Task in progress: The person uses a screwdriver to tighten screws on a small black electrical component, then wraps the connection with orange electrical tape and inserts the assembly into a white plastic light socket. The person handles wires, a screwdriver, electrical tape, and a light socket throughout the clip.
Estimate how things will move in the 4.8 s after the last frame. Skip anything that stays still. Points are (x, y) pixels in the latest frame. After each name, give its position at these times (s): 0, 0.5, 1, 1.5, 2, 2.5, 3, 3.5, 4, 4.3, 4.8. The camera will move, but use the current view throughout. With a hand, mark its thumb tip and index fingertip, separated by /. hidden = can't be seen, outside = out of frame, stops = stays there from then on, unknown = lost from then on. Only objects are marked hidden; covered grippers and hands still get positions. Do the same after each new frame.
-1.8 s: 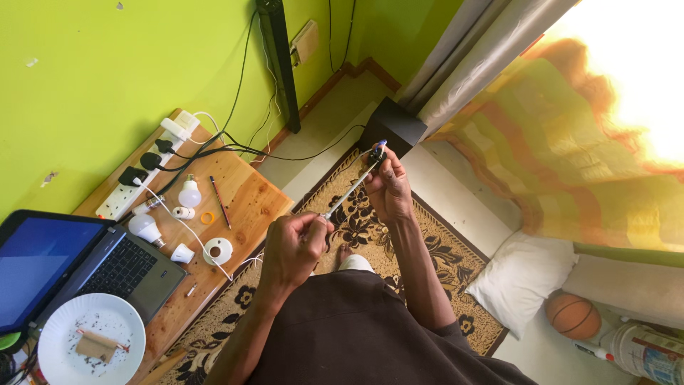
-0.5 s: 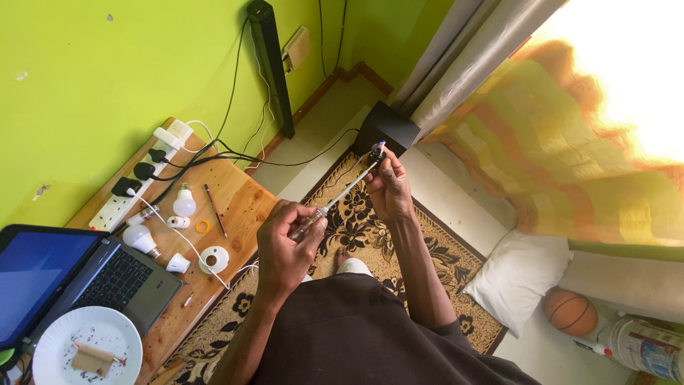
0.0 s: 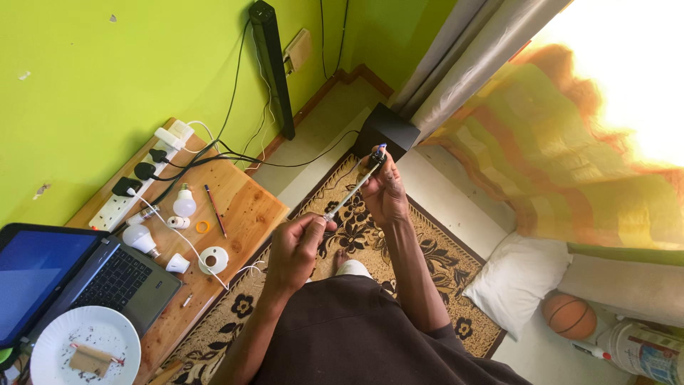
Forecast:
left hand: (320, 222)/(332, 231) (329, 225)/(340, 233) (328, 224)/(334, 227) (326, 226)/(339, 231) (328, 229)/(338, 225) (331, 230)/(329, 210) (328, 230)/(347, 232) (328, 229)/(329, 240) (331, 228)/(327, 209) (326, 229)/(336, 218) (330, 232)/(329, 213)

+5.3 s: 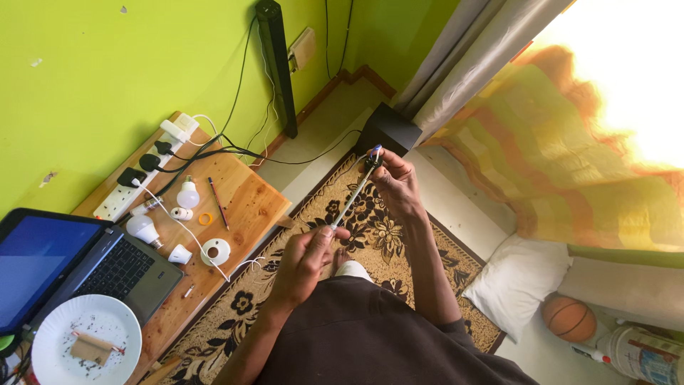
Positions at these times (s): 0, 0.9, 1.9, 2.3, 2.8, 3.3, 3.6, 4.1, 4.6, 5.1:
left hand: (327, 229)/(348, 240) (333, 231)/(332, 207) (325, 233)/(348, 224) (326, 232)/(350, 226) (326, 234)/(350, 229) (326, 233)/(349, 229) (325, 233)/(348, 228) (326, 233)/(347, 227) (321, 233)/(325, 216) (321, 219)/(327, 241)
right hand: (378, 172)/(372, 153) (389, 175)/(376, 155) (385, 175)/(376, 157) (385, 176)/(376, 159) (385, 176)/(377, 159) (386, 176)/(378, 159) (385, 177)/(376, 159) (382, 177)/(372, 161) (376, 185)/(369, 169) (375, 184)/(367, 161)

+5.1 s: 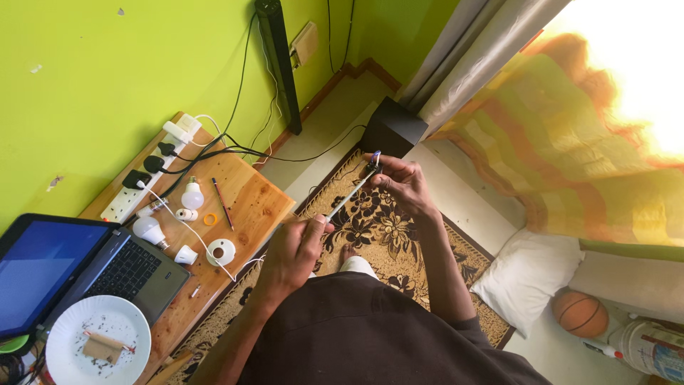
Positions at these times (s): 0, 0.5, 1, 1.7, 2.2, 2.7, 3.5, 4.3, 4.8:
left hand: (320, 217)/(327, 239) (325, 220)/(320, 211) (321, 219)/(311, 230) (321, 229)/(315, 222) (321, 231)/(330, 235) (323, 230)/(330, 234) (324, 232)/(319, 212) (326, 236)/(324, 219) (315, 236)/(310, 218)

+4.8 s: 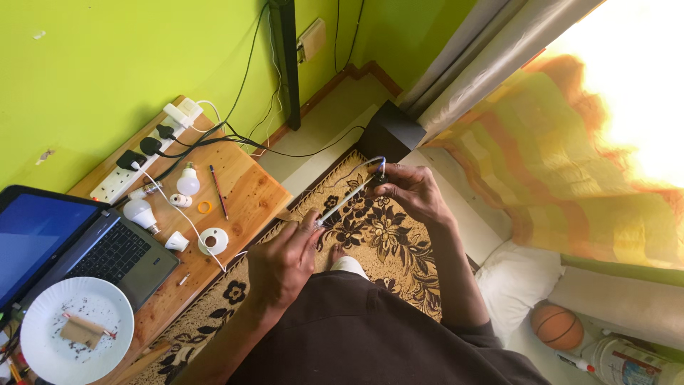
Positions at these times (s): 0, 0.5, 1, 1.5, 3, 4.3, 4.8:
clear-handled screwdriver: (330, 213) (313, 213) (306, 222) (278, 229) (197, 207) (171, 223) (171, 223)
small black electrical component with wires: (378, 178) (372, 177) (355, 203) (340, 216) (348, 226) (329, 214) (330, 207)
orange ring: (203, 206) (203, 206) (203, 206) (203, 206) (203, 206) (290, 209) (301, 209)
left hand: (318, 232)/(315, 213) (311, 227)/(307, 210) (320, 242)/(322, 238) (301, 245)/(296, 239) (226, 212)/(216, 208) (303, 208)/(298, 203) (313, 215)/(312, 206)
right hand: (380, 189)/(371, 169) (371, 190)/(360, 172) (367, 202)/(355, 207) (346, 206)/(335, 209) (352, 215)/(336, 215) (338, 220)/(339, 207) (335, 216)/(338, 202)

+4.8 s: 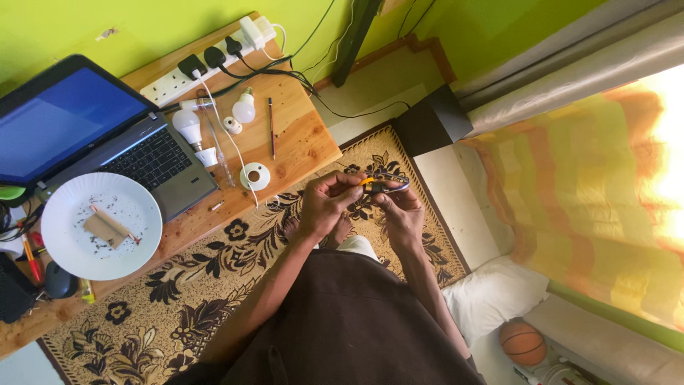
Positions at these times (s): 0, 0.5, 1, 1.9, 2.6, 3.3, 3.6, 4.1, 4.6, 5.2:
small black electrical component with wires: (376, 187) (378, 184) (380, 186) (377, 195) (376, 197) (371, 198) (382, 185) (374, 173) stops
orange ring: (367, 183) (381, 189) (385, 192) (388, 203) (388, 205) (371, 206) (363, 194) (380, 178) (381, 169) (377, 173)
left hand: (359, 190)/(361, 181) (370, 198)/(369, 177) (373, 201)/(376, 184) (375, 211)/(377, 193) (375, 212)/(377, 190) (357, 197)/(360, 208) (353, 186)/(353, 191) (365, 161)/(360, 157) (365, 164)/(367, 157) (364, 184)/(366, 169)
right hand: (380, 198)/(386, 185) (380, 194)/(386, 182) (385, 200)/(391, 188) (383, 206)/(387, 194) (382, 208)/(388, 193) (373, 207)/(379, 195) (389, 192)/(394, 182) (382, 176)/(382, 171) (383, 171)/(377, 168) (375, 185)/(379, 173)

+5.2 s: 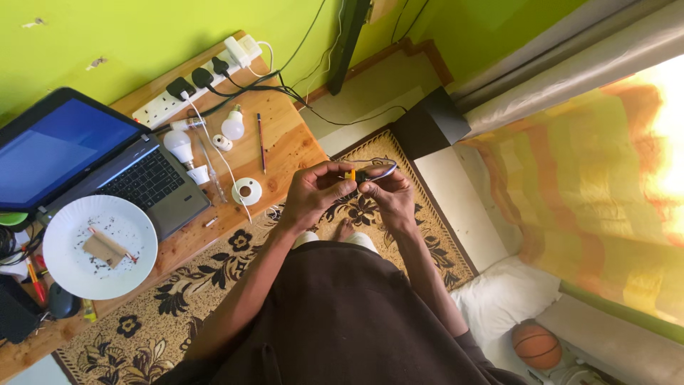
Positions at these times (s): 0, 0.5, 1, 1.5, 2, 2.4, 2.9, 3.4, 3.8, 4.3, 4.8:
small black electrical component with wires: (359, 176) (356, 186) (359, 194) (349, 192) (358, 183) (354, 189) (355, 191) (360, 189) (374, 181) (373, 180) (360, 182)
orange ring: (353, 176) (356, 186) (352, 196) (346, 192) (360, 182) (358, 189) (353, 192) (358, 190) (378, 181) (377, 179) (365, 181)
white plastic socket collar: (199, 174) (199, 174) (199, 174) (199, 174) (199, 174) (199, 174) (199, 174) (199, 174) (199, 174) (203, 168) (298, 170)
left hand: (352, 187)/(354, 172) (355, 200)/(360, 177) (345, 189)/(354, 196) (353, 204)/(356, 190) (363, 196)/(356, 175) (361, 201)/(355, 181) (358, 202)/(351, 184) (365, 204)/(354, 180) (249, 168)/(245, 153) (210, 176)/(208, 172) (309, 182)/(299, 182)
right hand: (365, 187)/(369, 175) (364, 194)/(365, 184) (363, 194)/(361, 188) (358, 197)/(359, 193) (371, 182)/(368, 180) (367, 186)/(367, 186) (360, 192)/(359, 189) (367, 188)/(365, 188) (383, 184)/(375, 180) (383, 180)/(371, 178) (372, 181)/(368, 180)

